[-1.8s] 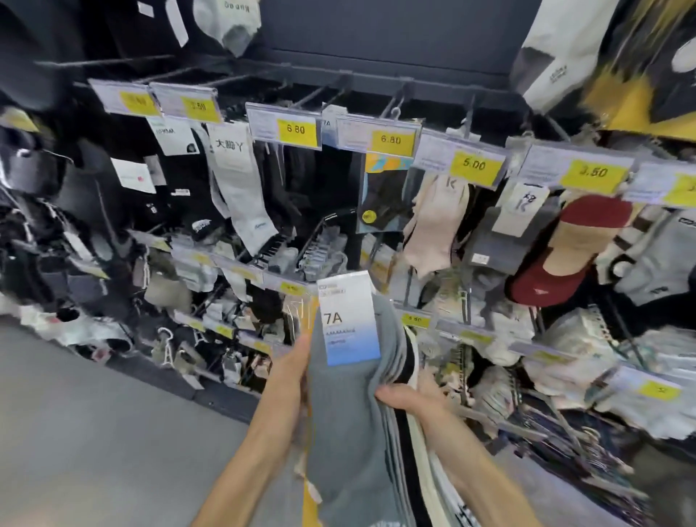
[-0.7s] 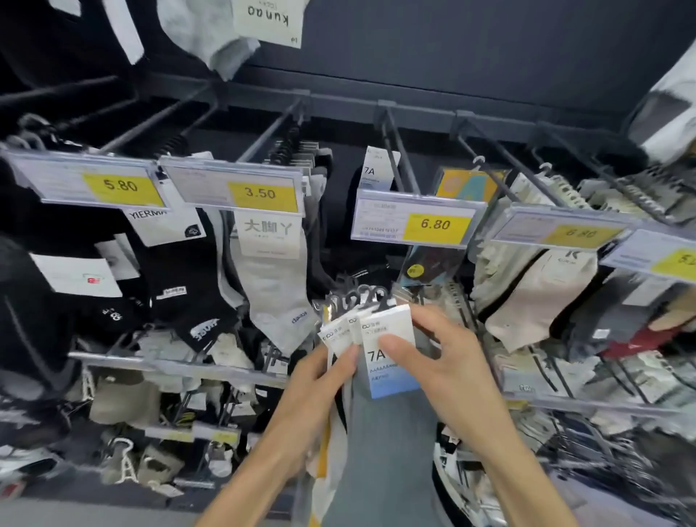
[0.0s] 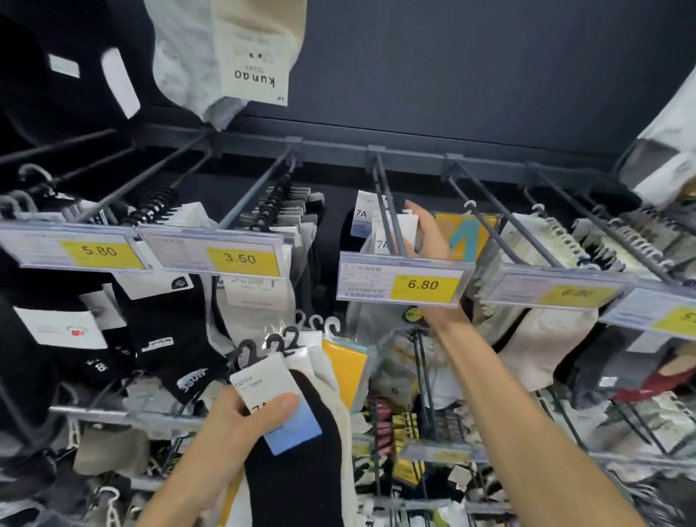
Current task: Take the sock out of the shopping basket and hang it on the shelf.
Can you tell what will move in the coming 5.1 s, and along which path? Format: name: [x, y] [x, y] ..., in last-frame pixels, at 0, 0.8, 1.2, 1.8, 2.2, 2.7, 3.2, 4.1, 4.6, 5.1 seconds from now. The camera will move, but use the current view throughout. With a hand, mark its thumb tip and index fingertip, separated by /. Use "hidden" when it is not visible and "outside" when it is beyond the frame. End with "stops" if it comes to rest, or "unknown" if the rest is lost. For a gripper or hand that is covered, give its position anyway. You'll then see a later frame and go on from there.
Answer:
gray 7A socks: [381, 304] [347, 273] [347, 273] [347, 273] [347, 273] [347, 273] [347, 273] hidden hidden hidden
black 7A socks: [291, 456] [307, 465] [348, 453] [339, 456] [347, 454] [348, 451] [378, 400] [342, 276] stops
cream 7A socks: [343, 456] hidden hidden [282, 450] [284, 446] [274, 451] [290, 430] [312, 444] [347, 441] [386, 385]
white 7A socks: hidden [264, 507] [299, 481] [284, 480] [286, 481] [285, 489] [270, 467] [281, 484] [309, 468] [308, 445]
yellow and blue pack of light socks: [346, 375] hidden hidden hidden hidden hidden [328, 350] [349, 354] [343, 357] [337, 359]
left hand: [290, 401]/[297, 377] [317, 380]/[319, 369] [315, 382]/[325, 359] [323, 368]/[325, 346] [306, 384]/[315, 365] [297, 373]/[316, 356] [295, 370]/[296, 359] [309, 377]/[320, 365] [319, 369]/[340, 357] [297, 359]/[309, 361]
right hand: [398, 257]/[405, 237] [306, 387]/[316, 347] [344, 379]/[352, 345] [345, 384]/[345, 355] [354, 385]/[348, 351] [355, 380]/[355, 346] [406, 308]/[406, 279] [385, 308]/[388, 286] [358, 381]/[356, 348] [405, 316]/[407, 283]

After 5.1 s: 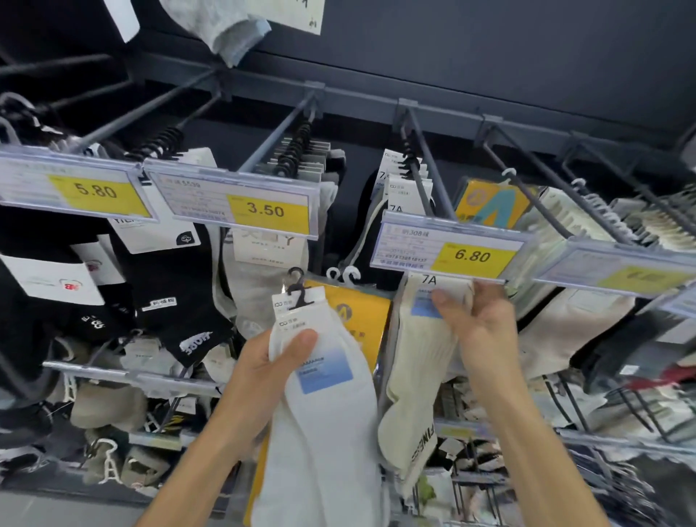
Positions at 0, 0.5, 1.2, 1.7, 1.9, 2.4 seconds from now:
cream 7A socks: [419, 364] [401, 325] [370, 253] [370, 253] [370, 253] hidden
white 7A socks: [324, 418] [326, 418] [333, 432] [405, 328] [406, 289] [388, 282]
yellow and blue pack of light socks: [357, 331] [369, 341] [370, 316] [306, 401] [298, 396] [305, 439]
yellow and blue pack of dark socks: hidden hidden hidden [347, 447] [344, 417] [360, 444]
left hand: [315, 329]/[326, 332] [311, 340]/[329, 338] [341, 338]/[354, 347] [311, 373]/[315, 354] [297, 380]/[296, 366] [308, 421]/[295, 339]

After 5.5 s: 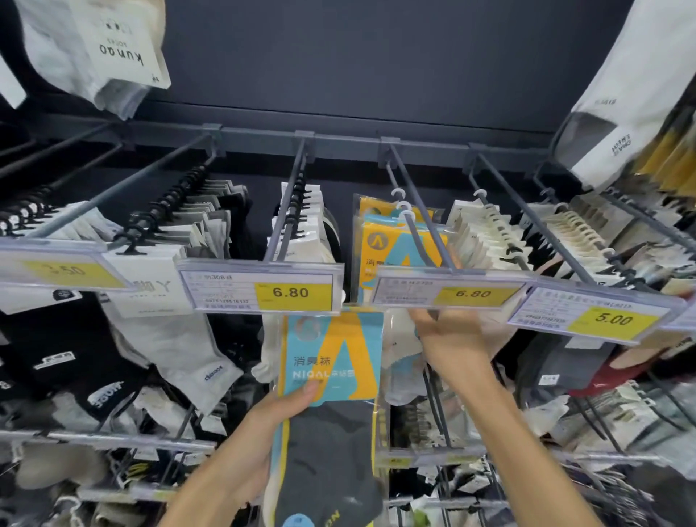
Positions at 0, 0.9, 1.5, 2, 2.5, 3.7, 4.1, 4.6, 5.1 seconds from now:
yellow and blue pack of light socks: [400, 293] [404, 230] [404, 230] [404, 230] hidden hidden hidden hidden hidden
yellow and blue pack of dark socks: [329, 418] [409, 363] [388, 314] [401, 325] hidden hidden hidden hidden hidden
left hand: [336, 391]/[338, 377] [373, 370]/[383, 367] [357, 425]/[355, 408] [366, 442]/[371, 426] outside outside outside outside outside
right hand: [414, 304]/[417, 311] [449, 328]/[451, 306] [392, 321]/[404, 316] [432, 329]/[436, 310] outside outside outside outside outside

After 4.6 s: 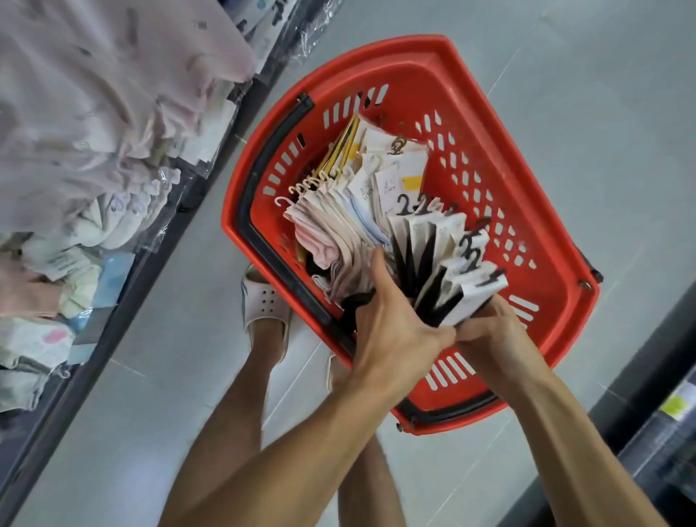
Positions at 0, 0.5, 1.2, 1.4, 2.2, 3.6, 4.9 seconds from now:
black and gray striped socks: [462, 293] [395, 321] hidden hidden hidden hidden hidden
left hand: [454, 330]/[389, 236] [411, 358]/[396, 300] unknown
right hand: [453, 347]/[426, 282] [417, 355]/[403, 293] unknown

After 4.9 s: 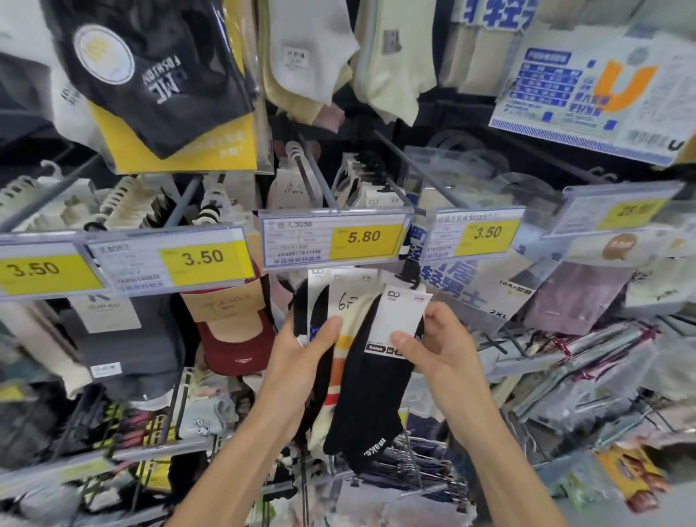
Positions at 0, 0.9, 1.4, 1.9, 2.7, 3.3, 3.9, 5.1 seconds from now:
black socks with white lettering: [375, 380] [393, 283] hidden hidden hidden hidden hidden hidden
black socks with blue stripes: [321, 348] [334, 363] [371, 378] [392, 348] [397, 290] hidden hidden hidden
green striped socks: hidden hidden [329, 369] [330, 351] [338, 364] [398, 312] [378, 284] hidden
left hand: [343, 319]/[334, 289] [339, 326]/[326, 294] [345, 325]/[348, 315] [336, 311]/[345, 291] [336, 315]/[341, 294] [354, 335]/[365, 326] [375, 388]/[388, 385] outside
right hand: [392, 335]/[397, 314] [394, 258]/[395, 248] [395, 337]/[400, 317] [417, 302]/[416, 283] [404, 249]/[402, 231] [440, 245]/[435, 226] [425, 241]/[415, 240] outside

